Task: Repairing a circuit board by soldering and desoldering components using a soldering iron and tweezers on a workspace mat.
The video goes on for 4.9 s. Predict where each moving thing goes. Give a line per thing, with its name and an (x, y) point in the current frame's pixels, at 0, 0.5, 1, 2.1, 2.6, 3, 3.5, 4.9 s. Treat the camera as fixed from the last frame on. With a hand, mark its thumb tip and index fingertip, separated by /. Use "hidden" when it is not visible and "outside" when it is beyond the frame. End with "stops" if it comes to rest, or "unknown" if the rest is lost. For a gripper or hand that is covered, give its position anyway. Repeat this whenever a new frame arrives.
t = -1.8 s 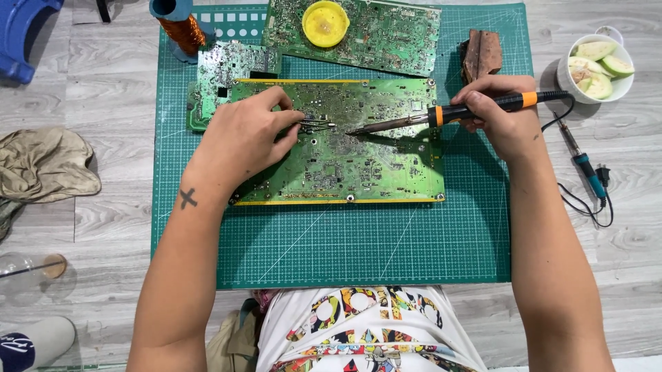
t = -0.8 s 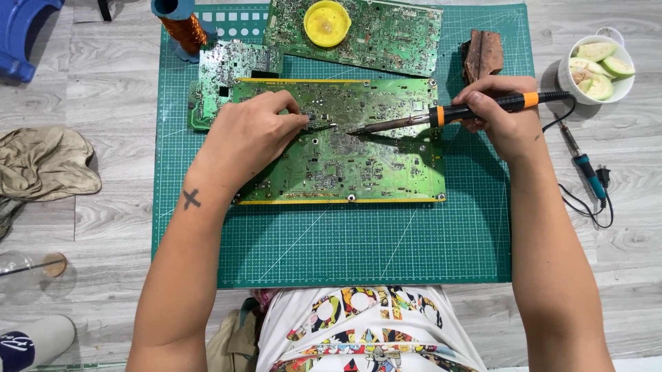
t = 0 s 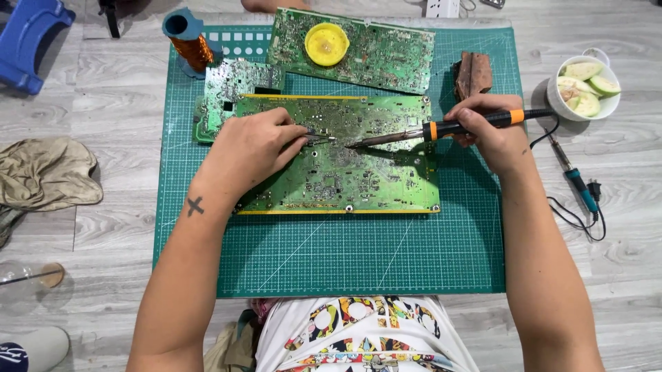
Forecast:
metal tweezers: (309, 137) (308, 141) (309, 140) (312, 144) (314, 147) (313, 148) (314, 155) (315, 155)
left hand: (305, 136)/(297, 135) (301, 142)/(296, 137) (300, 140)/(295, 140) (305, 144)/(303, 139) (305, 147)/(303, 143) (304, 149)/(303, 144) (309, 155)/(307, 149) (309, 155)/(308, 151)

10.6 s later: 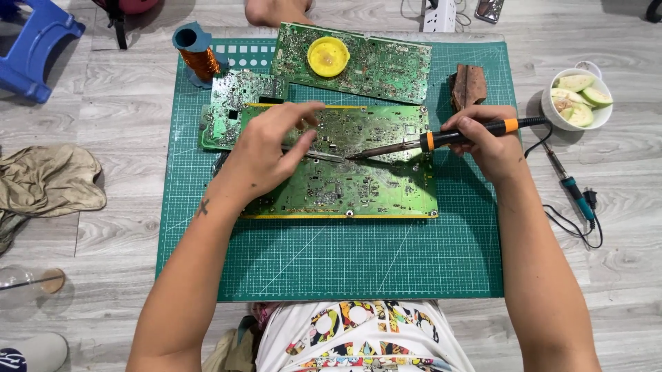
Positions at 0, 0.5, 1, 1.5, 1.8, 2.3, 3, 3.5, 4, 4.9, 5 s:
left hand: (310, 132)/(324, 108) (302, 114)/(296, 108) (283, 100)/(283, 70) (303, 158)/(304, 153) (302, 157)/(301, 154) (304, 151)/(298, 152) (304, 156)/(300, 150) (307, 154)/(302, 152) (302, 153)/(299, 153) stops

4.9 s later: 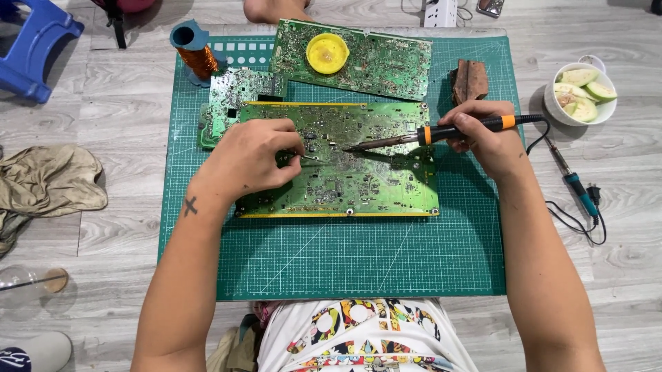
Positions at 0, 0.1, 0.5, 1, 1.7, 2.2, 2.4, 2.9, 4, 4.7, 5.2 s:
metal tweezers: (304, 157) (305, 159) (311, 149) (314, 150) (308, 144) (310, 147) (310, 147) (310, 147) (311, 151) (313, 155) (311, 148)
left hand: (293, 153)/(292, 155) (296, 152)/(295, 156) (302, 148)/(299, 146) (305, 149)/(301, 149) (299, 145)/(293, 144) (300, 145)/(295, 148) (300, 145)/(294, 149) (301, 146)/(297, 148) (304, 151)/(301, 151) (307, 155)/(302, 161) (305, 146)/(302, 145)

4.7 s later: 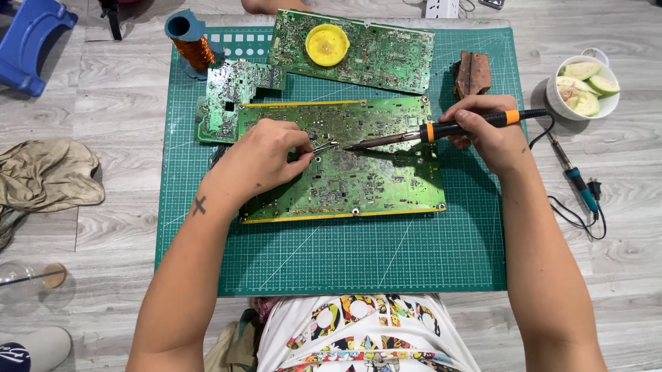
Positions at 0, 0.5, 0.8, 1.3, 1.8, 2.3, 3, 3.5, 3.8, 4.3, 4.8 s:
black and orange soldering iron: (433, 131) (433, 131) (433, 131) (433, 131) (433, 130) (441, 123) (426, 104) (424, 108) (425, 115) stops
metal tweezers: (314, 151) (312, 143) (314, 143) (316, 143) (316, 142) (307, 122) (319, 128) (328, 144) (330, 146) (329, 147) (336, 149)
left hand: (307, 151)/(303, 157) (305, 141)/(302, 141) (304, 141)/(303, 143) (308, 144)/(304, 141) (307, 142)/(302, 142) (300, 129)/(317, 104) (305, 134)/(318, 123) (312, 147)/(316, 140) (314, 149)/(316, 144) (318, 151)/(314, 151) (324, 148)/(322, 150)
right hand: (458, 114)/(445, 117) (458, 113)/(445, 117) (459, 113)/(445, 118) (458, 113)/(444, 118) (459, 112)/(445, 116) (468, 101)/(454, 108) (469, 97)/(449, 100) (453, 111)/(452, 137) (454, 124)/(456, 147) (410, 144)/(407, 144) (372, 156)/(368, 144)

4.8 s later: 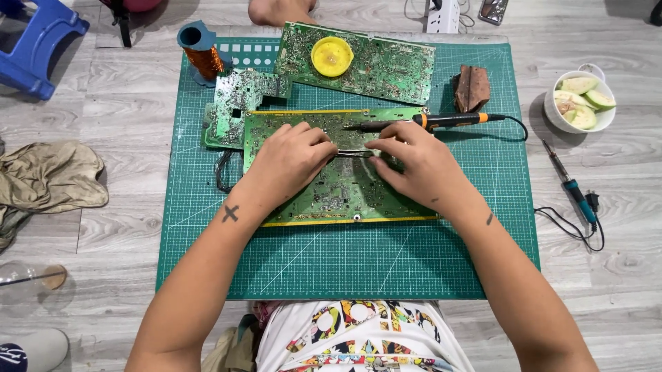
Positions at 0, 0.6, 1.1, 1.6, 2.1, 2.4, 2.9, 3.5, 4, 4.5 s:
metal tweezers: (341, 153) (341, 150) (330, 150) (330, 149) (326, 150) (326, 148) (327, 147) (319, 146) stops
left hand: (330, 151)/(328, 154) (330, 149)/(330, 150) (317, 146)/(315, 148) (316, 146)/(311, 146) (310, 146)/(307, 146) (311, 141)/(307, 141) (314, 139)/(307, 139) (294, 141)/(299, 138) (297, 136)/(300, 134) (298, 141)/(299, 143)
right hand: (376, 159)/(372, 148) (354, 149)/(356, 146) (354, 147)/(354, 144) (352, 147)/(357, 144) stops

